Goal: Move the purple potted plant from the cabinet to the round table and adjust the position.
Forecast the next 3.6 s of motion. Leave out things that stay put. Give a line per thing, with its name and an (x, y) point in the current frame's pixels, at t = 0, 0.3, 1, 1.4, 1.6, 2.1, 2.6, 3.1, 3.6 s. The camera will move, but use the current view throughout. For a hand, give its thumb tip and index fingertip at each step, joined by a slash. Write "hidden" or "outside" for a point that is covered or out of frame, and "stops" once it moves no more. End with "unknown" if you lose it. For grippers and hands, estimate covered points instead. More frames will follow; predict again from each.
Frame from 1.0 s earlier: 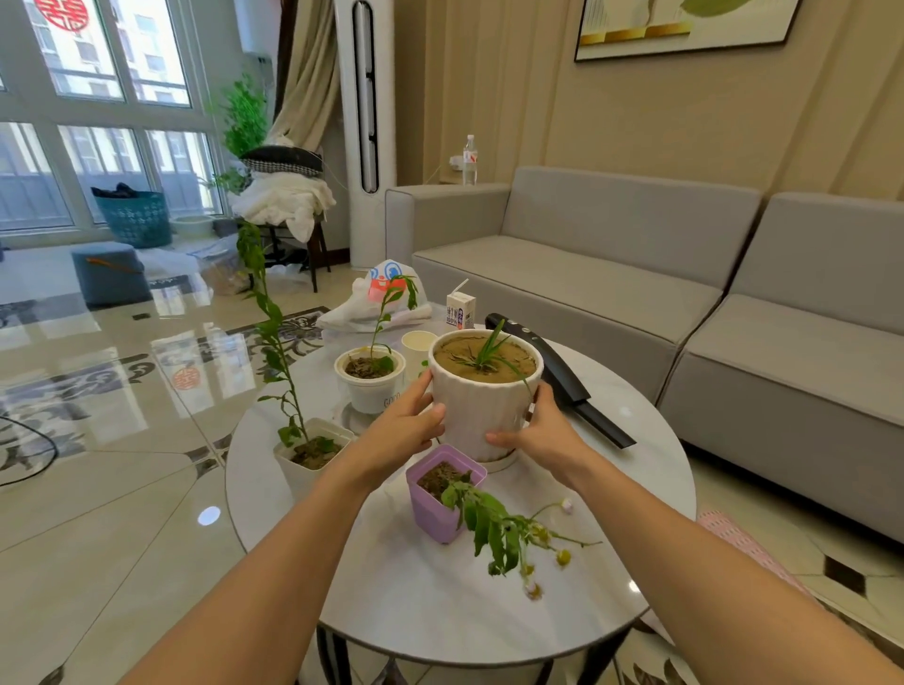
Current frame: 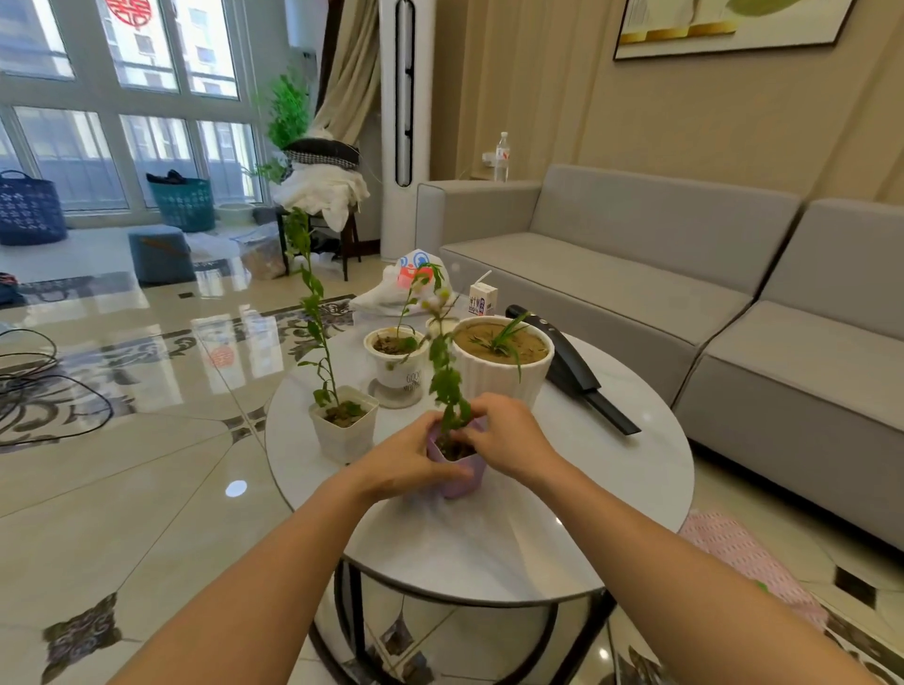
left hand: (473, 472)/(466, 422) (467, 470)/(463, 426) (464, 476)/(446, 416) (461, 464)/(459, 423) (459, 467)/(460, 425) (485, 478)/(468, 421) (445, 479)/(462, 409) (318, 427)/(345, 423) (368, 444)/(317, 382)
right hand: (454, 425)/(451, 422) (453, 425)/(454, 425) (472, 422)/(477, 412) (451, 424)/(444, 415) (453, 432)/(446, 432) (465, 426)/(468, 436) (465, 422)/(483, 426) (367, 420)/(382, 385) (361, 444)/(380, 389)

